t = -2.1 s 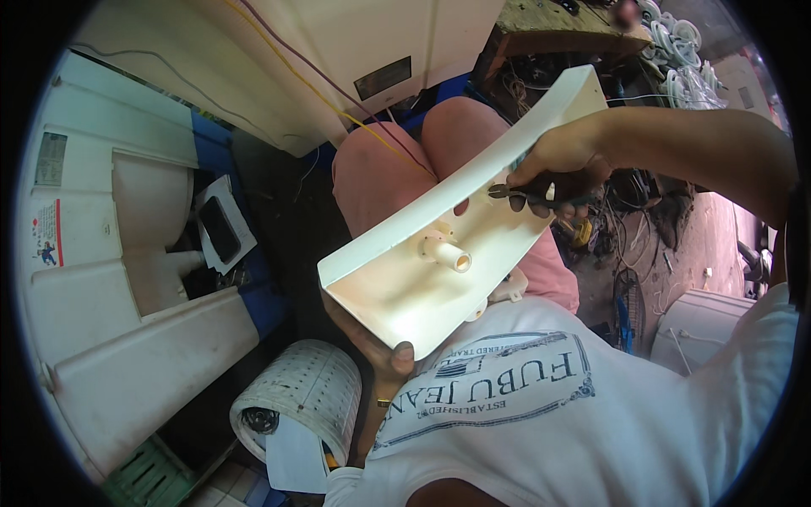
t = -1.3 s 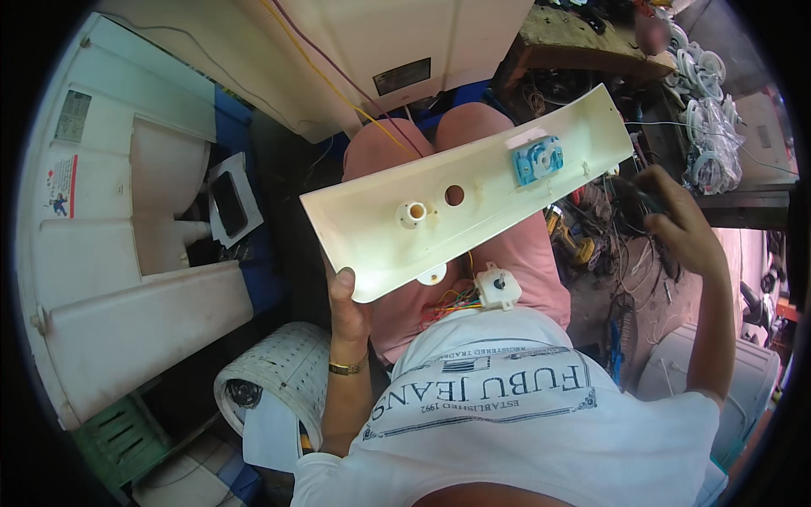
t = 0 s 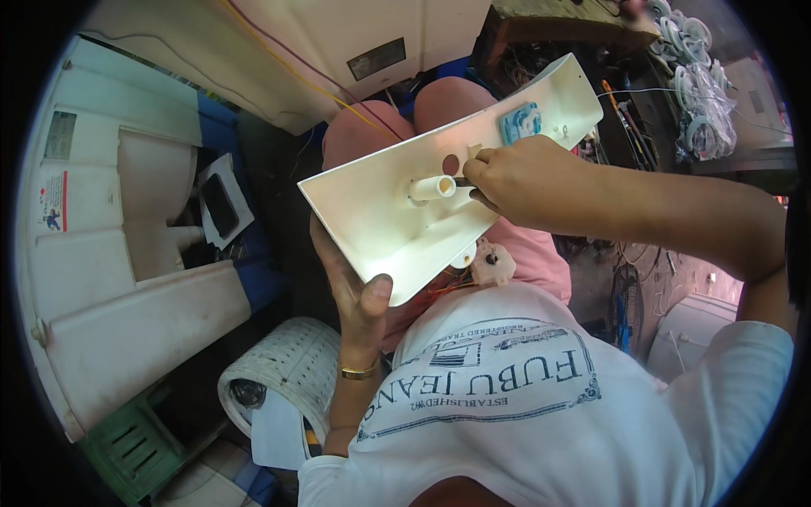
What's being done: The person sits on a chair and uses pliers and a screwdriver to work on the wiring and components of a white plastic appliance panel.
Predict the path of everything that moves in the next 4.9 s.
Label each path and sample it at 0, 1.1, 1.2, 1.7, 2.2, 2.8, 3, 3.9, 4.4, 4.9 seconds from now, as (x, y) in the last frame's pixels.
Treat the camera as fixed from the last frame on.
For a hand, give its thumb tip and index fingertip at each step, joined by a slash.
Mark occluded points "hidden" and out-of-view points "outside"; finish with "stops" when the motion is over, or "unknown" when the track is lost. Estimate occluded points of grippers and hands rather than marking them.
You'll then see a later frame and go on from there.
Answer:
white plastic appliance panel: (450, 180) (448, 172) (447, 172) (445, 168) (447, 177) (445, 159) (458, 139) (619, 62) (442, 172) (434, 181)
dark-handled cutting pliers: (471, 183) (439, 177) (438, 177) (439, 177) (453, 180) (598, 217) (606, 184) (688, 111) (488, 105) (545, 131)
left hand: (382, 277)/(328, 210) (320, 261)/(331, 212) (320, 260)/(330, 212) (343, 264)/(342, 207) (341, 266)/(334, 214) (301, 246)/(321, 216) (361, 263)/(361, 219) (489, 138)/(462, 27) (259, 246)/(233, 196) (314, 284)/(268, 218)
right hand: (485, 194)/(486, 175) (468, 185)/(450, 161) (467, 180)/(447, 160) (464, 175)/(452, 161) (449, 182)/(463, 195) (603, 234)/(585, 221) (611, 165)/(595, 156) (658, 108)/(670, 85) (507, 116)/(490, 91) (558, 156)/(549, 130)

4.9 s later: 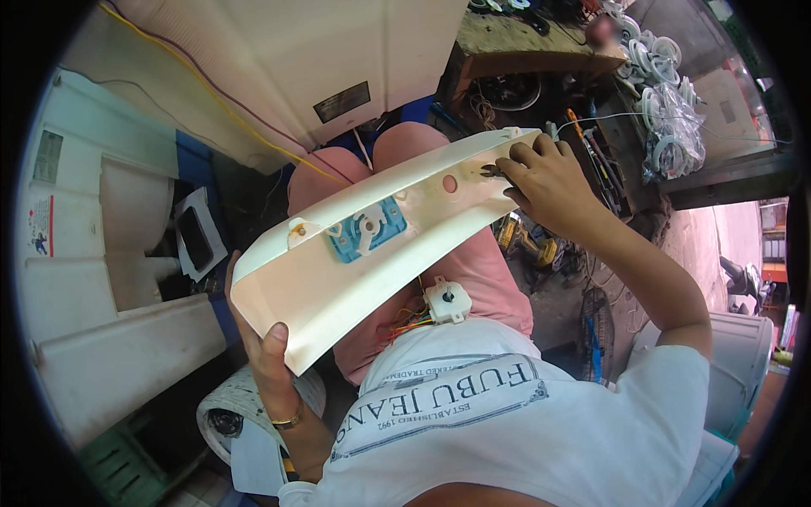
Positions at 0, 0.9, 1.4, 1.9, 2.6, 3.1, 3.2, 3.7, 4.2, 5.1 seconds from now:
white plastic appliance panel: (390, 228) (390, 230) (390, 237) (376, 248) (387, 242) (395, 242) (395, 243) (392, 247) (391, 249) (381, 253)
dark-handled cutting pliers: (501, 171) (489, 167) (484, 163) (485, 162) (548, 183) (498, 164) (497, 163) (489, 157) stops
left hand: (281, 326)/(239, 261) (294, 338)/(245, 267) (313, 342)/(253, 272) (331, 348)/(262, 281) (324, 345)/(272, 283) (329, 349)/(275, 292) (330, 349)/(275, 291) (336, 348)/(279, 291) (340, 347)/(282, 289) (337, 343)/(279, 279)
right hand: (514, 195)/(505, 171) (509, 175)/(491, 161) (502, 178)/(486, 164) (493, 173)/(485, 163) (542, 199)/(548, 185) (504, 172)/(506, 162) (501, 170)/(504, 161) (496, 167)/(502, 161) (499, 169)/(501, 160) (488, 165)/(484, 157)

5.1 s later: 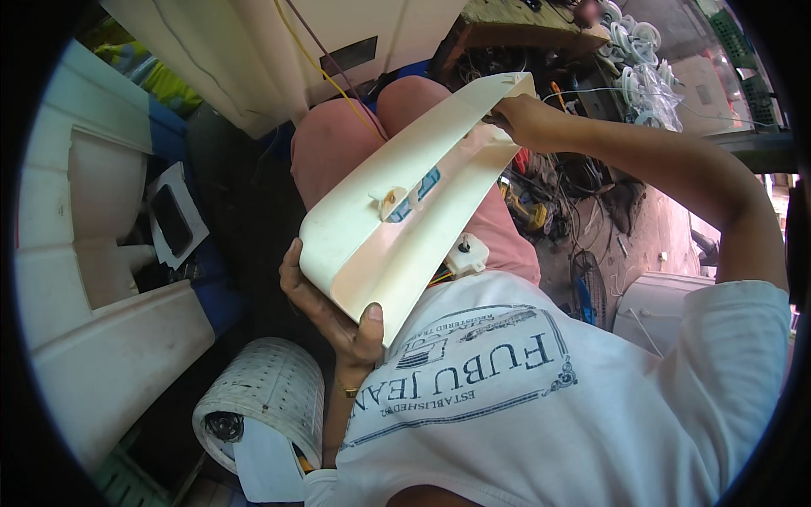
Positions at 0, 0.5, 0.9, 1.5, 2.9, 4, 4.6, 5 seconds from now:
white plastic appliance panel: (416, 200) (422, 198) (435, 192) (432, 185) (428, 194) (432, 198) (419, 182) (418, 165)
dark-handled cutting pliers: (497, 119) (506, 128) (530, 151) (607, 166) (499, 129) (491, 128) (531, 181) (518, 175)
left hand: (373, 306)/(291, 241) (377, 320)/(295, 260) (364, 321)/(297, 268) (304, 309)/(304, 263) (353, 314)/(277, 253) (388, 318)/(290, 258) (300, 299)/(289, 258) (273, 261)/(272, 233)
right hand: (496, 124)/(490, 117) (489, 120)/(501, 131) (521, 116)/(511, 124) (606, 184)/(607, 155) (514, 148)/(508, 129) (495, 136)/(500, 122) (560, 153)/(537, 149) (550, 144)/(512, 133)

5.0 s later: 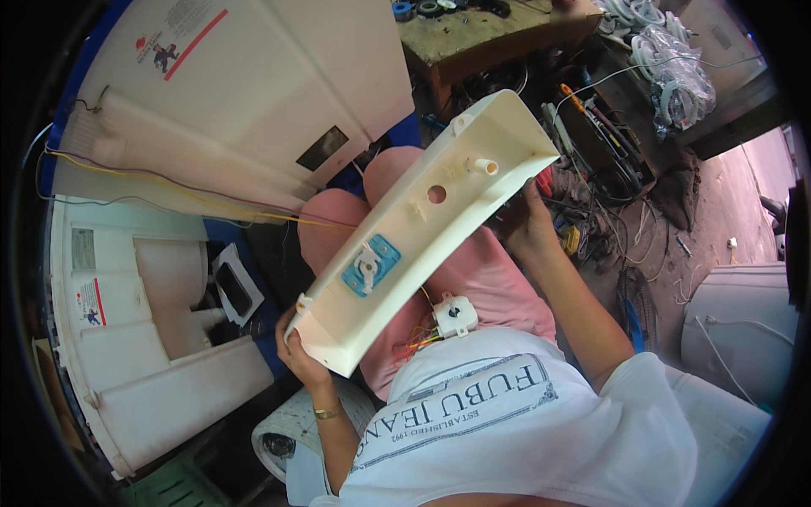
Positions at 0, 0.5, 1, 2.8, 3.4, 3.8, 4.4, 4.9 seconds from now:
white plastic appliance panel: (408, 231) (399, 235) (395, 233) (377, 237) (386, 231) (387, 226) (383, 229) (392, 221)
dark-handled cutting pliers: (509, 218) (533, 216) hidden hidden hidden hidden hidden hidden
white timer switch with colored wires: (455, 316) (455, 316) (455, 316) (455, 199) (452, 194) (455, 195) (459, 196) (456, 239)
left hand: (290, 331)/(292, 308) (270, 316)/(271, 295) (276, 316)/(275, 300) (407, 239)/(393, 216) (428, 255)/(413, 217) (428, 252)/(407, 216) (388, 229)/(385, 201) (414, 209)/(392, 202)
right hand: (534, 177)/(500, 171) (529, 217)/(542, 215) (500, 312)/(481, 300) (449, 219)/(453, 164) (433, 215)/(438, 157) (439, 205)/(442, 159) (448, 213)/(449, 162) (462, 256)/(450, 204)

